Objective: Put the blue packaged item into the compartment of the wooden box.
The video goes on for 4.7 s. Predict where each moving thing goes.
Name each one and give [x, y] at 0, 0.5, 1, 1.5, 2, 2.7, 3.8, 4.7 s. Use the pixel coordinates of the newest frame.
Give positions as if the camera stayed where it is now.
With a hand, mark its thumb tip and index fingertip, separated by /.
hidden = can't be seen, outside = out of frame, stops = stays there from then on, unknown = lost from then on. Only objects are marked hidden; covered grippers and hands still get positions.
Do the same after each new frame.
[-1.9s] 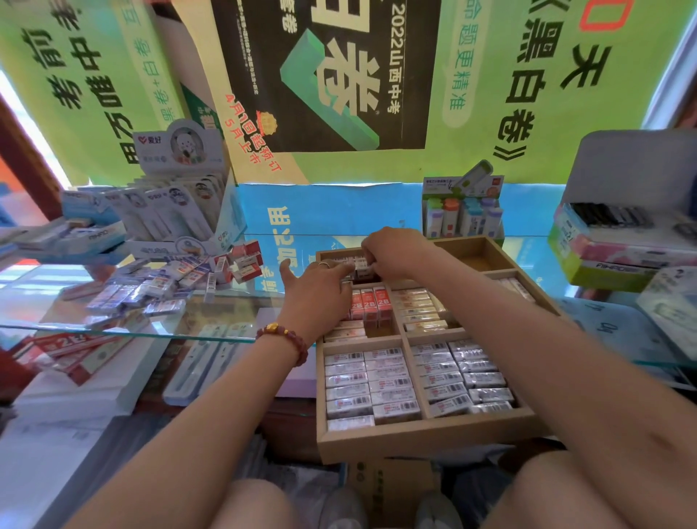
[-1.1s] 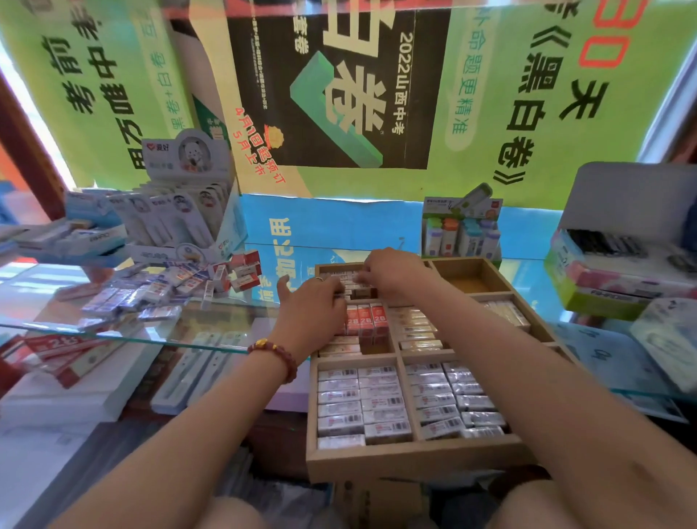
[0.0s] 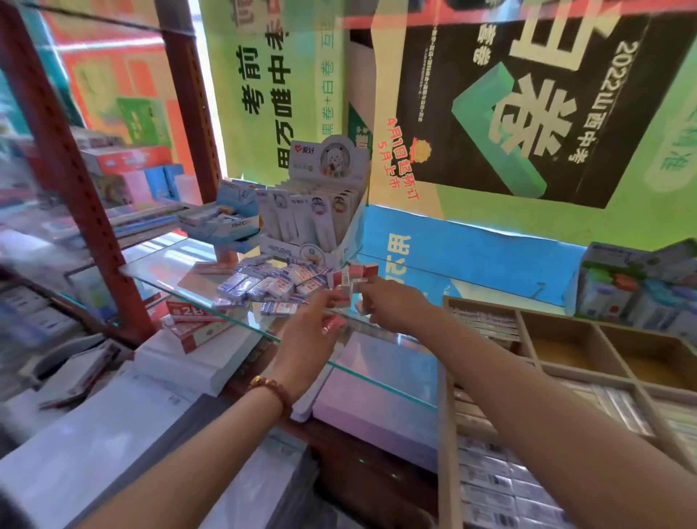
red and white eraser: [333, 323] [351, 323] [385, 317] [468, 303] [537, 324] [521, 316] [508, 332] [482, 333]
red and white eraser: [355, 273] [392, 287] [448, 291] [535, 288] [569, 309] [526, 301] [512, 325] [490, 325]
left hand: [341, 319]/[344, 298] [340, 314]/[354, 308] [380, 325]/[385, 295] [458, 305]/[465, 292] [518, 319]/[532, 309] [516, 320]/[511, 297] [491, 352]/[480, 346] [481, 343]/[466, 348]
right hand: [371, 308]/[360, 298] [394, 289]/[384, 295] [448, 289]/[417, 284] [518, 295]/[533, 283] [563, 328]/[605, 323] [563, 308]/[555, 262] [513, 326]/[506, 308] [526, 316]/[514, 308]

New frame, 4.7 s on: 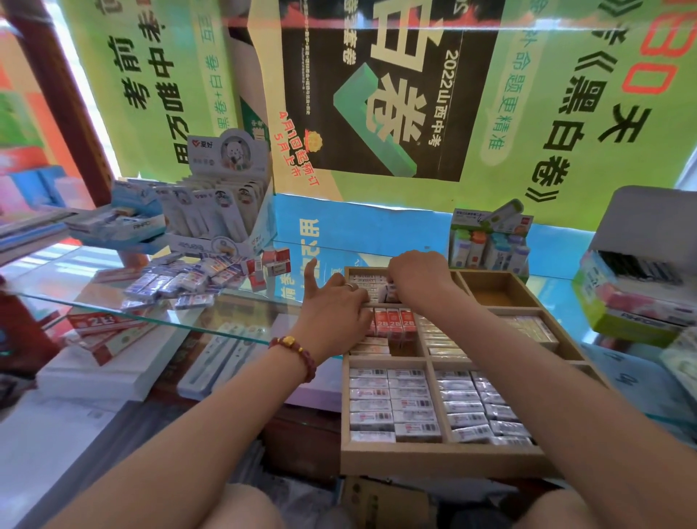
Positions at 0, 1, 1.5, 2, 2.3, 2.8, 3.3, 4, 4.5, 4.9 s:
red and white eraser: [372, 290] [393, 293] [350, 264] [367, 285] [373, 287] [368, 284] [363, 282] [365, 284] [371, 289] [381, 291]
red and white eraser: [379, 284] [398, 288] [388, 281] [392, 289] [390, 288] [389, 289] [389, 293] [385, 291] hidden hidden
left hand: [368, 297]/[362, 305] [385, 287]/[389, 282] [344, 264]/[349, 267] [356, 281]/[364, 282] [357, 284]/[365, 281] [353, 286]/[361, 280] [357, 279]/[361, 284] [360, 282]/[362, 285] [363, 287]/[366, 280] [364, 282]/[366, 278]
right hand: [403, 272]/[396, 267] [404, 283]/[386, 281] [390, 273]/[386, 268] [406, 278]/[386, 271] [400, 282]/[388, 280] [402, 286]/[396, 279] [394, 284]/[385, 281] [398, 284]/[395, 286] [376, 292]/[363, 271] [394, 284]/[389, 277]

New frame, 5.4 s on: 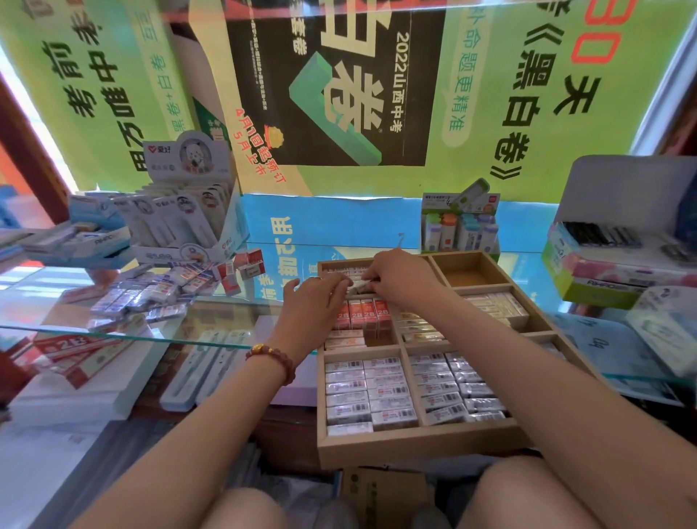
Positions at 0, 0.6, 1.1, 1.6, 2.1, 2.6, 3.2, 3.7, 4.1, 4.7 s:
red and white eraser: hidden hidden hidden hidden hidden [253, 268] [348, 257] [358, 288] [367, 285] [375, 271]
left hand: [341, 277]/[347, 285] [354, 287]/[359, 288] [360, 293]/[364, 292] [357, 296]/[364, 293] [277, 277]/[283, 261] [253, 286]/[259, 265] [339, 260]/[339, 243] [333, 291]/[343, 289] stops
right hand: [364, 277]/[361, 273] [399, 282]/[365, 270] [380, 290]/[373, 291] [381, 295]/[371, 294] [367, 273]/[360, 277] [386, 257]/[376, 264] [357, 266]/[348, 242] [369, 274]/[360, 273] [373, 281]/[364, 274] [360, 273]/[351, 253]

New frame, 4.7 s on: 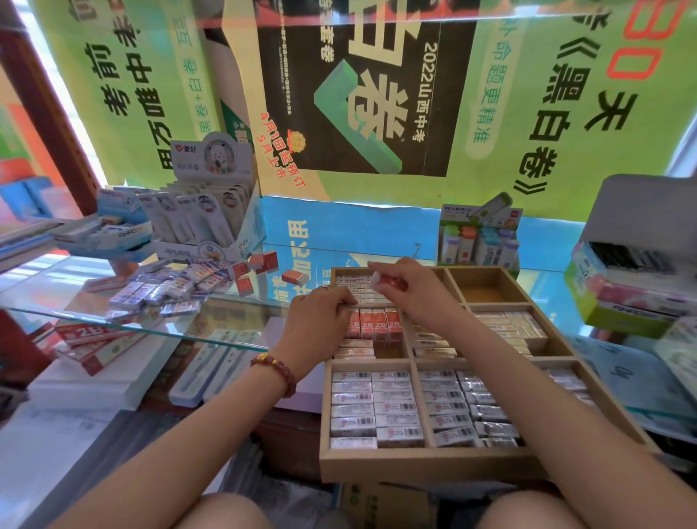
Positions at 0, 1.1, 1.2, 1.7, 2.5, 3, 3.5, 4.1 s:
red and white eraser: [389, 281] [397, 262] [399, 262] [379, 290] [366, 298] [364, 299] [368, 299] [369, 296]
left hand: [344, 301]/[355, 298] [344, 301]/[354, 299] [344, 301]/[353, 299] [344, 299]/[354, 298] [346, 297]/[354, 300] [348, 297]/[355, 301] [343, 299]/[354, 304] [346, 301]/[364, 287]
right hand: [373, 283]/[366, 262] [387, 278]/[379, 254] [390, 271]/[383, 265] [378, 283]/[372, 275] [374, 294]/[368, 289] [379, 295]/[370, 291] [380, 292]/[367, 286] [387, 287]/[366, 285]

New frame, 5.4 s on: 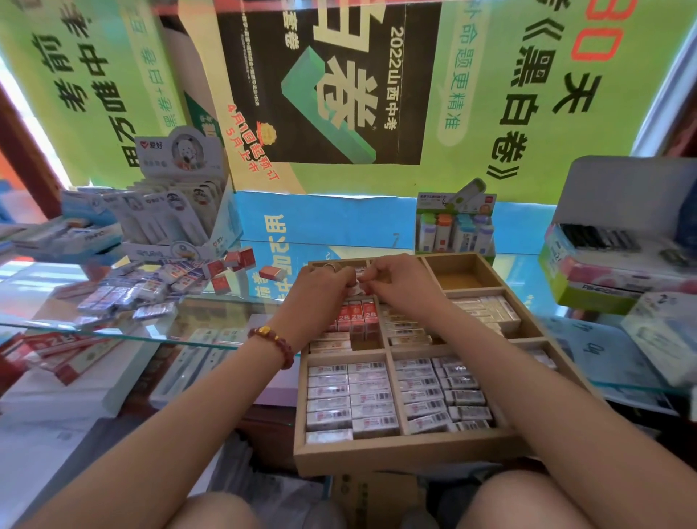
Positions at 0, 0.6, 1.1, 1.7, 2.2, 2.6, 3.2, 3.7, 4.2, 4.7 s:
red-sleeved eraser: [271, 273] [271, 273] [271, 273] [271, 273] [271, 273] [271, 273] [271, 273] [271, 273] [271, 273] [280, 292]
left hand: [351, 279]/[352, 277] [350, 295]/[357, 285] [349, 301]/[353, 295] [349, 297]/[346, 304] [346, 301]/[353, 294] [344, 299]/[354, 286] [354, 335]/[364, 351] [252, 293]/[256, 271] [282, 275]/[264, 263] [291, 290]/[273, 289]
right hand: [362, 281]/[360, 283] [349, 287]/[365, 292] [354, 286]/[369, 297] [357, 283]/[365, 289] [370, 287]/[360, 289] [375, 296]/[361, 290] [406, 293]/[383, 307] [354, 282]/[332, 293] [363, 271]/[346, 277] [360, 269]/[344, 276]

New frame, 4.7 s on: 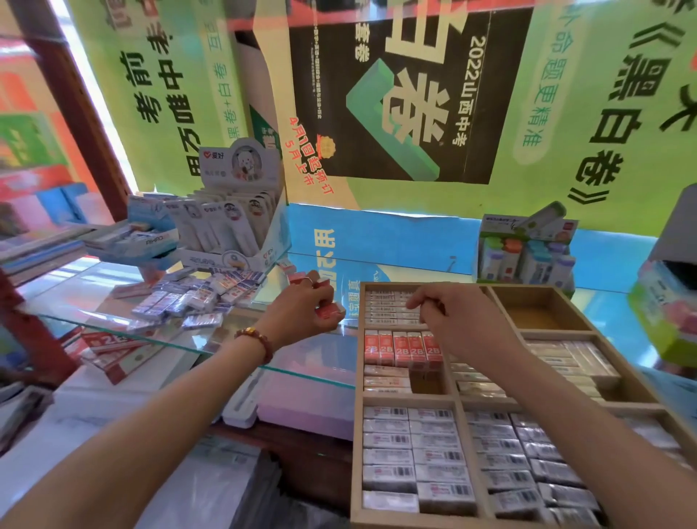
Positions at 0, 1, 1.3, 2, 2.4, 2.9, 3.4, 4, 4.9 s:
red-sleeved eraser: [330, 312] [355, 343] [368, 360] [379, 363] [385, 355] [381, 350] [365, 338] [370, 345] [372, 330]
small red eraser: [305, 279] [399, 280] [451, 260] [439, 286] [443, 287] [412, 284] [464, 290] [444, 303] hidden
small red eraser: hidden hidden hidden [416, 283] [420, 294] [421, 302] [471, 300] [449, 310] hidden
left hand: [341, 311]/[323, 309] [425, 287]/[388, 280] [412, 278]/[407, 289] [421, 298]/[414, 264] [414, 284]/[416, 294] [413, 296]/[426, 298] [379, 279]/[396, 279] [366, 283]/[389, 280] [350, 270]/[368, 262]
right hand: [425, 298]/[406, 303] [403, 260]/[388, 282] [446, 239]/[434, 254] [425, 275]/[412, 290] [432, 269]/[420, 272] [416, 303]/[397, 277] [458, 282]/[469, 290] [441, 311]/[444, 310] [375, 325]/[372, 334]

